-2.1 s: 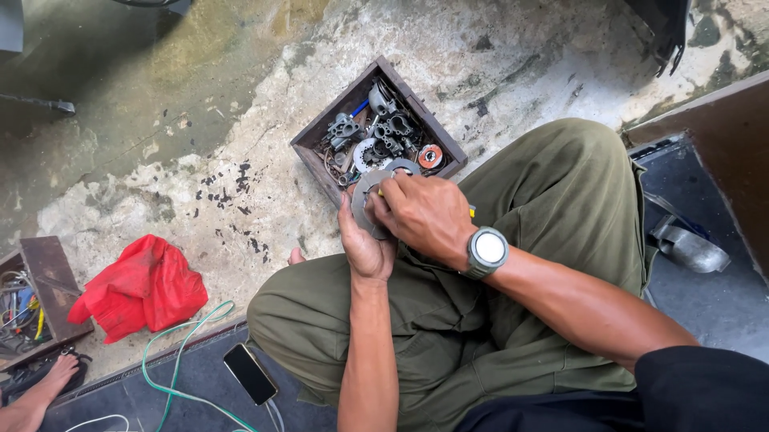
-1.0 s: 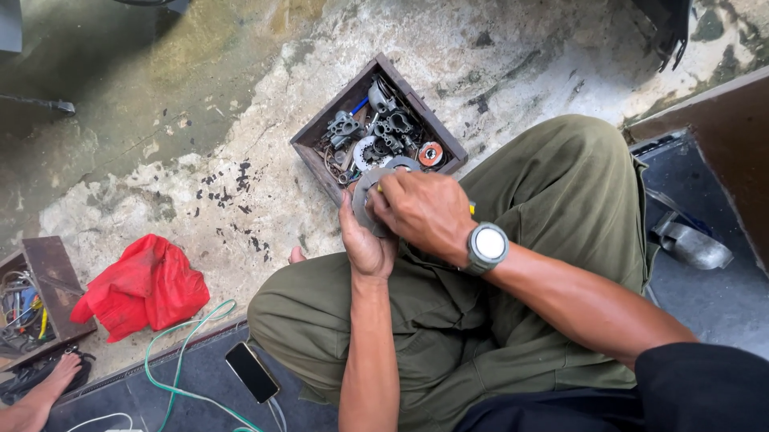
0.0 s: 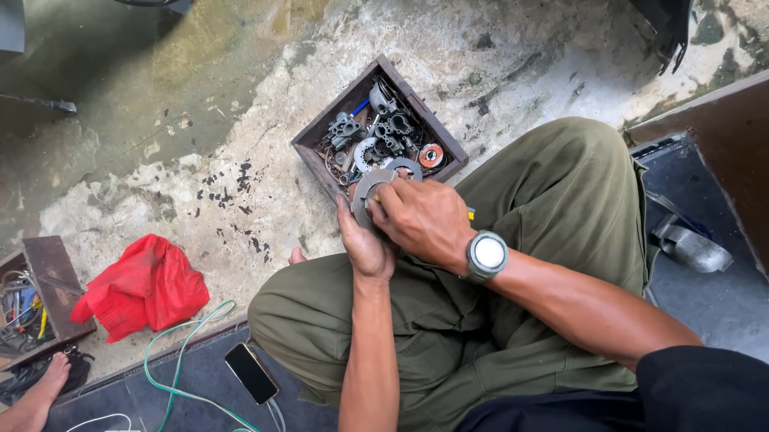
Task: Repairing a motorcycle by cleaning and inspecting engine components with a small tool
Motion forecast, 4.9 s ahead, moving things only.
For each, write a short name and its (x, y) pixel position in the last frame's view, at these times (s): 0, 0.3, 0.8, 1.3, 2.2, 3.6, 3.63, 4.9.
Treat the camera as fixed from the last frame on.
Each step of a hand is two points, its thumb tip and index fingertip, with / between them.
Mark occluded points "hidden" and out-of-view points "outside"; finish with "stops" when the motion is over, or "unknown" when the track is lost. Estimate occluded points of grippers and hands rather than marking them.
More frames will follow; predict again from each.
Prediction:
left hand: (335, 190)/(374, 179) (348, 188)/(380, 180) (352, 190)/(375, 179) (352, 196)/(372, 180) (355, 196)/(376, 188) (349, 190)/(371, 186) stops

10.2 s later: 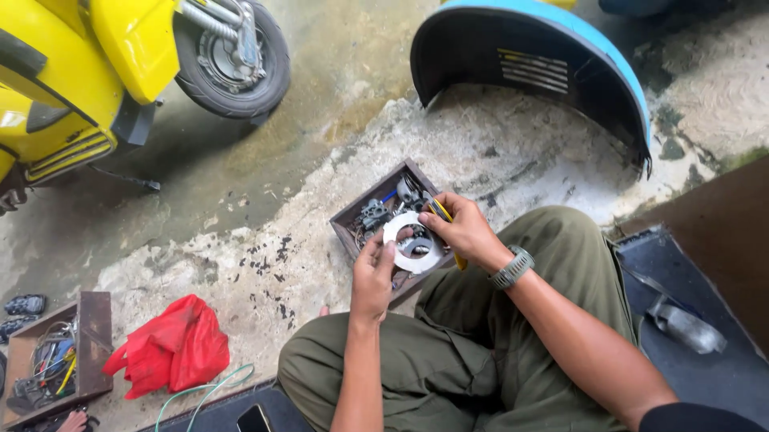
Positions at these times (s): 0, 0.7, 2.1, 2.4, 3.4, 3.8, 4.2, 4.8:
grey metal ring plate: (412, 242) (395, 241) (401, 244) (400, 245) (393, 244) (392, 239) (394, 243) (393, 246)
yellow utility knife: (445, 222) (423, 209) (417, 207) (412, 209) (401, 227) stops
left hand: (392, 242)/(398, 228) (376, 225)/(386, 237) (374, 229)/(406, 225) (365, 233)/(416, 223) (370, 231)/(400, 215) (375, 225)/(400, 202) (378, 228)/(402, 207) (372, 233)/(399, 207)
right hand: (425, 218)/(424, 212) (398, 210)/(405, 209) (399, 216)/(406, 209) (396, 218)/(402, 209) (390, 233)/(396, 225) (389, 239)/(391, 228) (392, 234)/(408, 233) (393, 239)/(407, 239)

